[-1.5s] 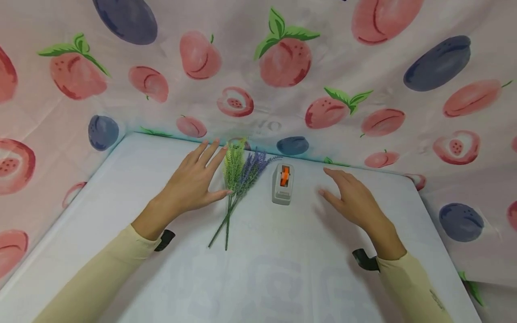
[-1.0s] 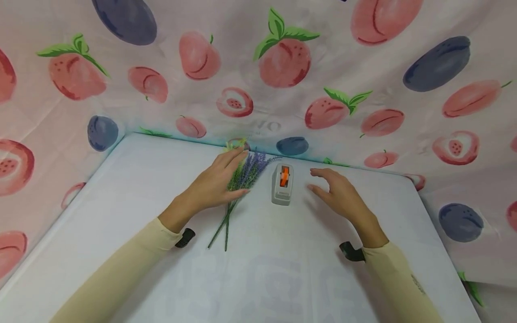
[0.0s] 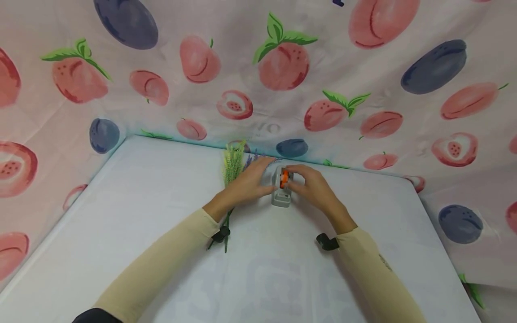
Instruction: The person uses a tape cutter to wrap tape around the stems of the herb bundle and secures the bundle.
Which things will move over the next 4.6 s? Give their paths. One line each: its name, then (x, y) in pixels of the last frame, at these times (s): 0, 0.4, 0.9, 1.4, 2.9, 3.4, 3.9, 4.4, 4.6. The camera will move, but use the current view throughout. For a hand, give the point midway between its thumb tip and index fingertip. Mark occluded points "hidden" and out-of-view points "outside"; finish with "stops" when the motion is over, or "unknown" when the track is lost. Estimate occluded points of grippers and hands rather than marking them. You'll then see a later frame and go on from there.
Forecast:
left hand: (278, 173) (284, 172) (289, 175) stops

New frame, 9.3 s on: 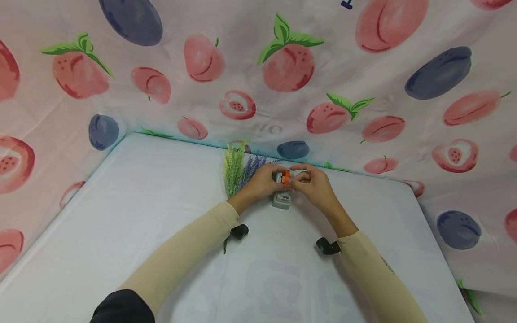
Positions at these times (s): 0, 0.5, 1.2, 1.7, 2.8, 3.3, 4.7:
right hand: (291, 175) (291, 179) (291, 189) (290, 190) (289, 191) (289, 194) (292, 210)

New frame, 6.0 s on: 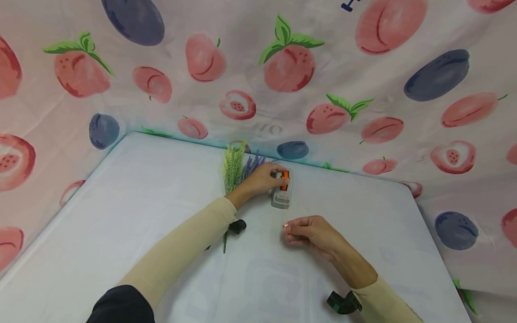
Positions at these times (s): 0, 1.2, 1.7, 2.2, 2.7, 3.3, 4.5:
purple and green artificial herb bundle: (237, 180) (237, 180) (237, 189) (234, 188) (238, 185) (264, 177) (300, 176)
left hand: (290, 176) (236, 194) (232, 214) (229, 217) (232, 217) (254, 210) (272, 197)

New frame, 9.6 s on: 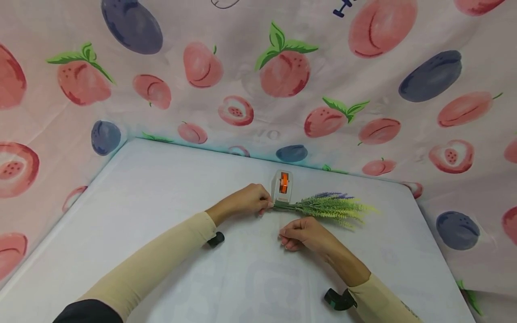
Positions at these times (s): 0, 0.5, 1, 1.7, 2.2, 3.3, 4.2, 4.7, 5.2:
purple and green artificial herb bundle: (309, 207) (310, 210) (309, 213) (312, 212) (311, 196) (305, 168) (303, 166) (306, 171) (300, 169)
left hand: (272, 208) (271, 208) (271, 212) (280, 213) (280, 202) (277, 193) (281, 197) (281, 201) (282, 205)
right hand: (281, 234) (282, 234) (282, 235) (286, 236) (288, 230) (301, 200) (296, 198) (292, 204) (286, 207)

